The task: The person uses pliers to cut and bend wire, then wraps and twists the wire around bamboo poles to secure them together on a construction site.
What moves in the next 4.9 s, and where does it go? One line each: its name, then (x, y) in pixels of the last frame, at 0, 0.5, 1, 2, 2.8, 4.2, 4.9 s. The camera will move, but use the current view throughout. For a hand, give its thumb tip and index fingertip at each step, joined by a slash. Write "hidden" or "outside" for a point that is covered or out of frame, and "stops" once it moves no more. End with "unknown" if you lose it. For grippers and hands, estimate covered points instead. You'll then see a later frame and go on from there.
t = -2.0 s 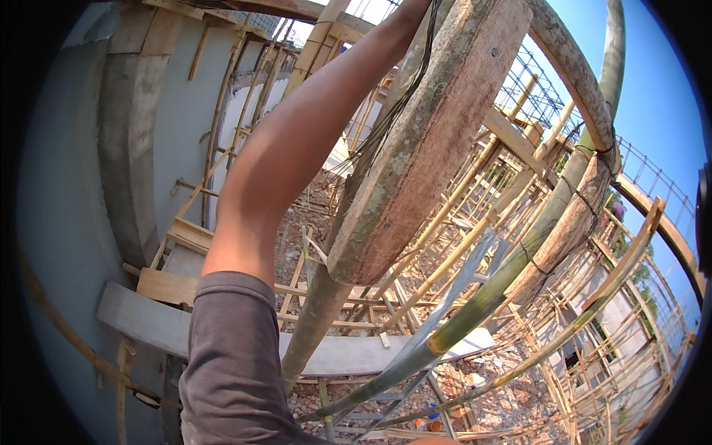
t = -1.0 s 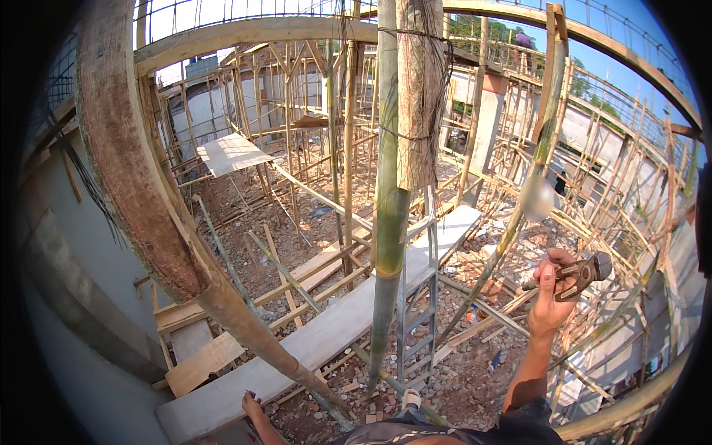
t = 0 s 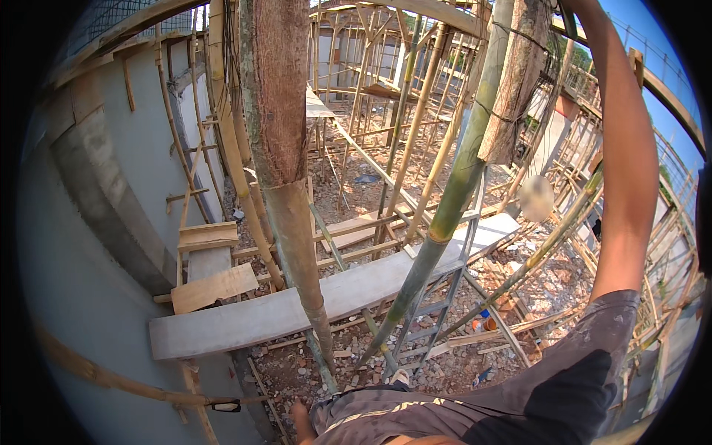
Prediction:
metal pliers with green handles: (568, 17) hidden hidden (489, 357) (431, 365) (441, 311) (442, 314)
bundle of thin tie wire: hidden hidden hidden (452, 351) (404, 361) (422, 336) (428, 336)
left hand: (292, 395)/(300, 396) (291, 423)/(297, 423) (306, 414)/(314, 415) (310, 391)/(315, 388) (334, 375)/(337, 368) (421, 342)/(417, 339) (432, 345)/(420, 340)

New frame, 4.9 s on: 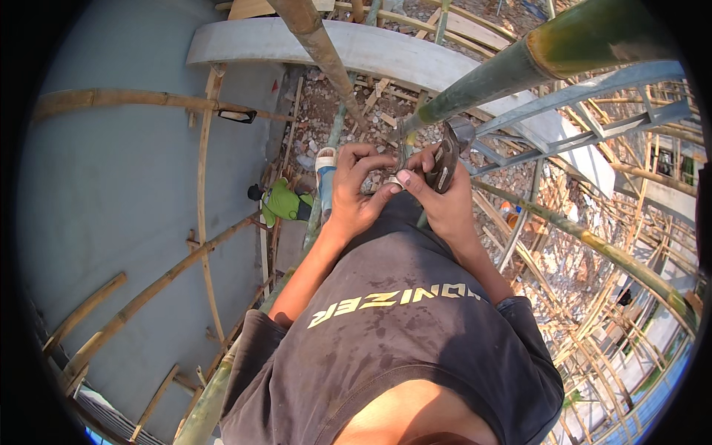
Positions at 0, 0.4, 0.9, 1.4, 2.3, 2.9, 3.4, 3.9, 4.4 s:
metal pliers with green handles: (445, 162) (438, 166) (438, 171) (436, 172) (436, 180) (420, 191) (448, 173) (464, 152) (456, 157)
bundle of thin tie wire: (400, 169) (397, 174) (397, 178) (398, 182) (399, 185) (399, 186) (414, 184) (415, 166) (417, 182)
left hand: (398, 185)/(390, 164) (391, 184)/(386, 172) (389, 184)/(382, 175) (393, 189)/(390, 177) (394, 191)/(389, 182) (392, 189)/(390, 189) (410, 204)/(404, 185) (404, 177)/(405, 167) (390, 191)/(391, 183)
right hand: (401, 173)/(418, 168) (399, 180)/(410, 171) (402, 179)/(410, 169) (403, 183)/(414, 172) (404, 190)/(411, 176) (406, 195)/(412, 178) (428, 180)/(433, 172) (444, 153)/(447, 146) (440, 176)/(451, 159)

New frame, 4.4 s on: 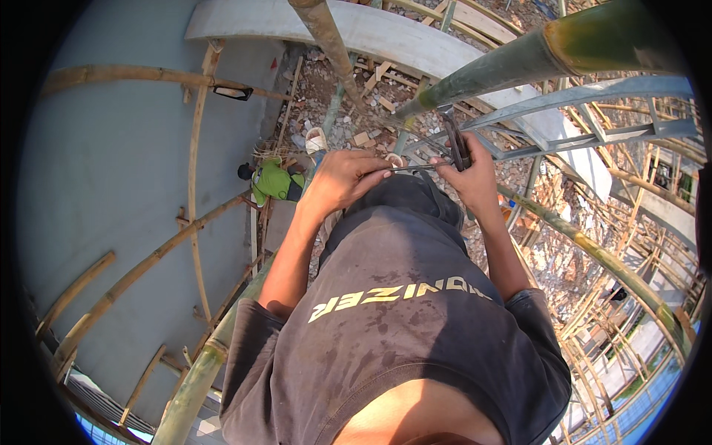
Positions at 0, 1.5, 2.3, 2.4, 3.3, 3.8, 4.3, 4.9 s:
metal pliers with green handles: (456, 145) (444, 175) (453, 177) (456, 177) (422, 153) (393, 162) (389, 157) (365, 160)
bundle of thin tie wire: (414, 168) (403, 194) (407, 213) (407, 210) (383, 172) (366, 163) (357, 157) (341, 155)
left hand: (385, 175)/(386, 166) (369, 192)/(364, 200) (372, 209)/(367, 216) (371, 208)/(365, 215) (382, 163)/(386, 159) (357, 142)/(368, 146) (346, 140)/(355, 147) (323, 136)/(335, 136)
right hand: (438, 163)/(451, 147) (440, 209)/(430, 185) (442, 218)/(439, 200) (440, 212)/(436, 193) (402, 171)/(410, 154) (388, 182)/(395, 167) (386, 179)/(396, 166) (366, 183)/(381, 173)

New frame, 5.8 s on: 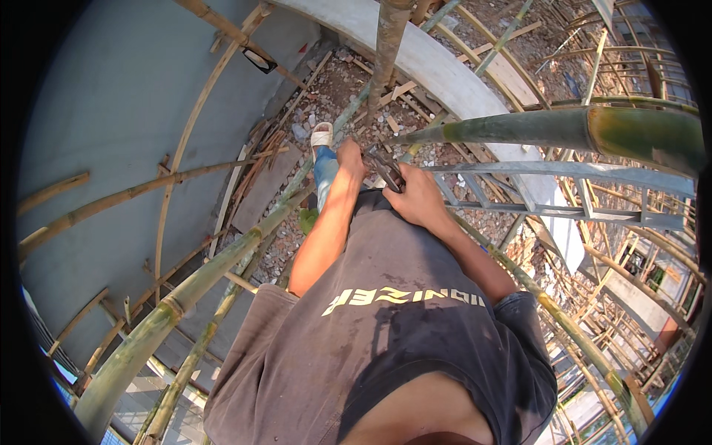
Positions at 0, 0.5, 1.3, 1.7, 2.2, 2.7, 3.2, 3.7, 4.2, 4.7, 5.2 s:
metal pliers with green handles: (385, 168) (445, 155) (359, 194) (354, 197) (366, 207) (383, 212) (383, 218) (401, 217) (422, 214) (401, 243) (428, 245)
bundle of thin tie wire: (363, 156) (343, 158) (364, 169) (360, 167) (356, 176) (363, 182) (362, 183) (362, 185) (369, 189) (367, 200) (377, 203)
left hand: (349, 130)/(355, 132) (344, 129)/(347, 138) (351, 127)/(356, 132) (343, 125)/(347, 131) (326, 126)/(331, 130) (334, 129)/(336, 131) (329, 140)/(332, 139) (327, 137)/(333, 137) (337, 162)/(344, 166) (323, 153)/(325, 152) (340, 147)/(346, 142)
right hand: (388, 191)/(399, 183) (424, 175)/(427, 165) (367, 206)/(383, 194) (361, 208)/(373, 196) (370, 218)/(381, 205) (380, 229)/(390, 209) (382, 236)/(392, 217) (400, 232)/(411, 215) (410, 220)/(428, 211) (401, 251)/(411, 233) (421, 251)/(433, 231)

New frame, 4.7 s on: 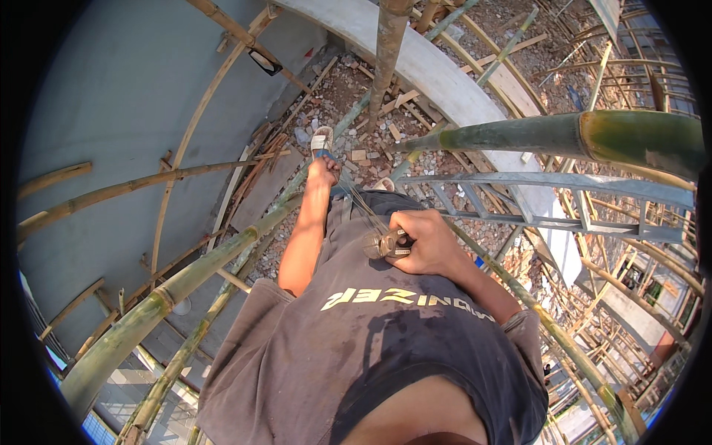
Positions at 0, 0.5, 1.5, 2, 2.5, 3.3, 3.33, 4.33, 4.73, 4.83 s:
metal pliers with green handles: (388, 245) (415, 248) (417, 263) (550, 243) (605, 283) (635, 321) (632, 313) (444, 144) (460, 146) (459, 138)
bundle of thin tie wire: (360, 204) (369, 206) (360, 205) (307, 165) (278, 154) (224, 152) (225, 150) (262, 109) (284, 98) (298, 99)
left hand: (321, 156)/(322, 155) (337, 151)/(343, 146) (307, 140)/(311, 142) (297, 144)/(300, 146) (268, 139)/(269, 139) (205, 146)/(211, 144) (208, 142)/(213, 141) (260, 115)/(274, 104) (281, 114)/(304, 107) (291, 115)/(318, 113)
right hand: (388, 253)/(399, 236) (408, 254)/(421, 234) (408, 270)/(426, 250) (529, 230)/(540, 239) (610, 269)/(613, 276) (643, 309)/(647, 307) (639, 300)/(643, 298) (405, 152)/(420, 153) (420, 146)/(435, 149) (419, 142)/(437, 142)

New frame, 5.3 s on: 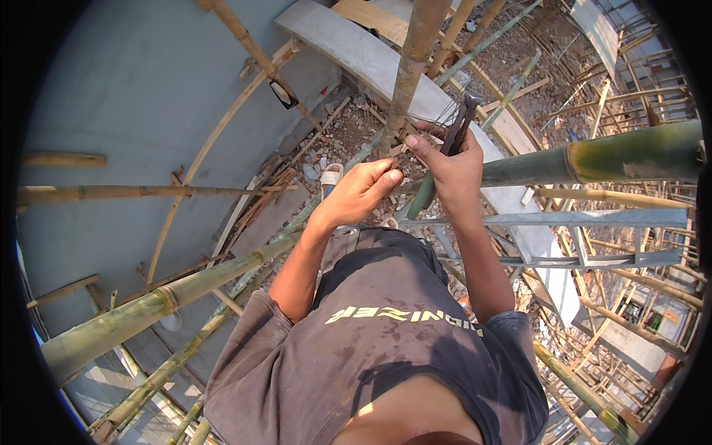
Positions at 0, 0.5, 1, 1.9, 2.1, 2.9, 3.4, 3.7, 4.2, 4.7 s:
metal pliers with green handles: (455, 136) (476, 144) (492, 196) (525, 163) (505, 156) (455, 168) (428, 183) (437, 174) (435, 171) (465, 161)
bundle of thin tie wire: (398, 150) (399, 150) (263, 113) (176, 78) (202, 81) (346, 89) (366, 104) (366, 126) (369, 153) (348, 123)
left hand: (400, 172)/(386, 189) (374, 159)/(381, 174) (257, 112)/(266, 119) (152, 80)/(150, 80) (180, 78)/(179, 79) (342, 87)/(353, 93) (363, 106)/(371, 112) (354, 110)/(362, 116) (342, 118)/(343, 126) (334, 122)/(357, 113)
right hand: (409, 136)/(425, 126) (440, 142)/(448, 143) (511, 173)/(493, 168) (494, 141)/(507, 159) (468, 144)/(484, 156) (412, 178)/(448, 157) (416, 190)/(434, 165) (416, 191)/(434, 172) (417, 191)/(423, 171) (432, 175)/(443, 170)

